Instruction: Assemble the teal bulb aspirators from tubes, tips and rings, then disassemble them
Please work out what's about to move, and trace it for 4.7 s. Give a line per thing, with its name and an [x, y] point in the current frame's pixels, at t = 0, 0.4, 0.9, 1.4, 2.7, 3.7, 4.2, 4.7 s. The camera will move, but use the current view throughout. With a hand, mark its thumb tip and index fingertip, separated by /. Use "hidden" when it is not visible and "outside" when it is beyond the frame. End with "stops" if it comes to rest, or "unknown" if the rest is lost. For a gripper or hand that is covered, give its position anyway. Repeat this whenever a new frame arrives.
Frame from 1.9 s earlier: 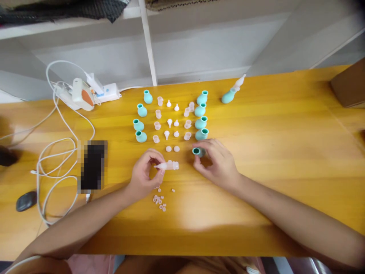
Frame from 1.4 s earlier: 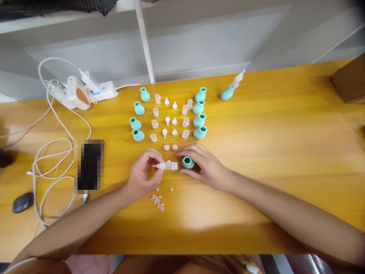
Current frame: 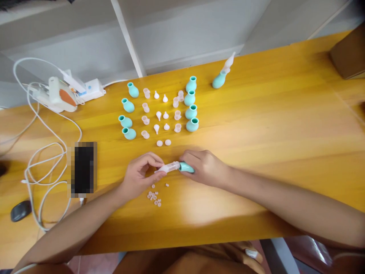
teal bulb: [187, 168] [186, 168] [185, 167] [184, 168] [185, 171] [221, 102] [237, 72] [230, 80]
clear tube with white tip: [169, 168] [171, 169] [170, 170] [171, 171] [170, 172] [222, 91] [247, 54] [239, 63]
left hand: [165, 173]/[161, 170] [168, 176]/[161, 173] [170, 178]/[161, 172] [169, 176]/[158, 176] [169, 177]/[163, 174] [143, 163]/[159, 164] [149, 164]/[161, 170] [153, 166]/[162, 175]

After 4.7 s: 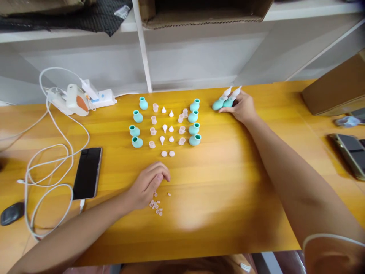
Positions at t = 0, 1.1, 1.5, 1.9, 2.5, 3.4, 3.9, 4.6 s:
white nozzle tip: [172, 154] [172, 154] [172, 154] [175, 155] [177, 160] [177, 166] [175, 170] [171, 175]
tiny translucent plug: [169, 195] [169, 195] [169, 195] [171, 193] [175, 190] [173, 183] [171, 181] [170, 179]
left hand: [161, 174]/[168, 184] [155, 163]/[159, 168] [155, 169]/[158, 170] [163, 196]/[170, 195] [174, 191]/[173, 192] [174, 184]/[170, 183] [173, 181]/[169, 179] [172, 181]/[167, 179]
right hand: [217, 105]/[225, 104] [207, 148]/[205, 148] [183, 165]/[171, 159] [182, 165]/[173, 161] [184, 168]/[176, 168] [184, 171]/[176, 175] [184, 170]/[179, 170] [184, 175]/[175, 174]

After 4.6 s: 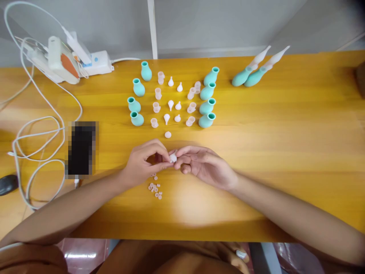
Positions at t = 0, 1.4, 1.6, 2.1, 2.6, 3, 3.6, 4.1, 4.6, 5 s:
white nozzle tip: [173, 158] [170, 156] [169, 155] [173, 156] [176, 156] [176, 156] [176, 157] [176, 157] [182, 144] [181, 146]
left hand: [174, 164]/[169, 162] [176, 164]/[162, 164] [176, 162]/[161, 162] [174, 161]/[169, 160] [173, 160]/[172, 160] [173, 160]/[173, 159] [173, 161]/[173, 158] [173, 161]/[173, 159] [160, 152]/[164, 155] [156, 146]/[162, 154]
right hand: [189, 158]/[179, 156] [188, 164]/[173, 153] [187, 164]/[171, 153] [182, 158]/[177, 154] [181, 158]/[183, 157] [181, 160]/[183, 158] [181, 161]/[182, 158] [181, 161]/[182, 159] [189, 147]/[188, 148] [188, 151]/[184, 148]

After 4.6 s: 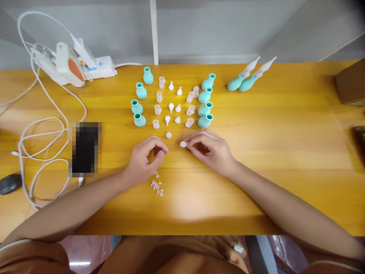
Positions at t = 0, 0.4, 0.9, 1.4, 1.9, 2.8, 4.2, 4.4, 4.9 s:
clear plastic tube: [189, 123] [189, 123] [189, 122] [193, 134] [178, 163] [184, 157] [183, 156] [183, 157] [182, 162]
small translucent ring: hidden hidden hidden hidden hidden [181, 158] [178, 158] [178, 158] [177, 164]
left hand: [162, 151]/[167, 153] [159, 145]/[165, 153] [160, 150]/[166, 154] [162, 164]/[166, 167] [152, 171]/[160, 171] [180, 167]/[172, 163] [180, 162]/[176, 157] [180, 162]/[176, 157] [180, 169]/[177, 151]
right hand: [189, 146]/[188, 147] [188, 150]/[185, 148] [194, 139]/[183, 124] [194, 141]/[187, 133] [179, 169]/[171, 162] [181, 160]/[180, 154] [183, 161]/[180, 154] [183, 162]/[180, 154] [183, 168]/[178, 162]

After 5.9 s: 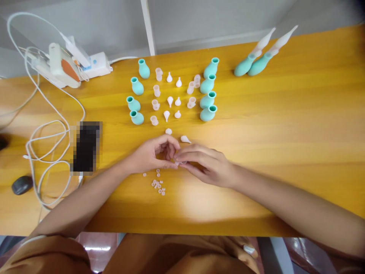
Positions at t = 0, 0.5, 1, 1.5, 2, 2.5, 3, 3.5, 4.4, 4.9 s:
white nozzle tip: [185, 139] [185, 139] [185, 139] [185, 139] [185, 139] [185, 139] [185, 139] [185, 139] [187, 140] [185, 148]
clear plastic tube: [179, 162] [177, 166] [178, 166] [179, 164] [182, 157] [183, 155] [183, 156] [181, 157] [170, 148] [172, 149]
small translucent ring: [176, 164] [176, 168] [176, 167] [178, 166] [180, 159] [181, 157] [181, 157] [179, 159] [167, 149] [172, 148]
left hand: [180, 170]/[177, 152] [182, 173]/[180, 155] [181, 172]/[179, 156] [182, 171]/[179, 158] [182, 165]/[180, 163] [181, 160]/[178, 158] [182, 162]/[178, 157] [180, 162]/[175, 153] [173, 152]/[172, 147] [173, 154]/[177, 148]
right hand: [183, 168]/[175, 162] [183, 172]/[174, 166] [184, 171]/[176, 166] [184, 169]/[177, 165] [184, 163]/[181, 157] [184, 162]/[181, 155] [185, 162]/[182, 155] [187, 165]/[185, 153] [188, 145]/[188, 140] [187, 154]/[185, 146]

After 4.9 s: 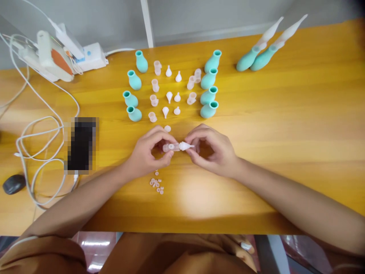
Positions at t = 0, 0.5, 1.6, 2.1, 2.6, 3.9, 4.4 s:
white nozzle tip: [184, 146] [184, 148] [183, 152] [183, 152] [179, 146] [165, 148] [167, 151]
clear plastic tube: [171, 147] [172, 149] [172, 151] [172, 151] [166, 146] [175, 152] [179, 153]
teal bulb: [209, 110] [209, 110] [209, 110] [209, 110] [209, 110] [193, 155] [193, 154]
left hand: [172, 152]/[176, 146] [174, 152]/[176, 149] [178, 156]/[181, 150] [178, 157]/[181, 150] [171, 151]/[174, 145] [171, 155]/[175, 149] [175, 157]/[177, 150]
right hand: [187, 152]/[185, 144] [187, 153]/[185, 149] [188, 156]/[185, 151] [188, 157]/[183, 151] [224, 113]/[225, 116] [178, 170]/[183, 157] [181, 157]/[185, 153]

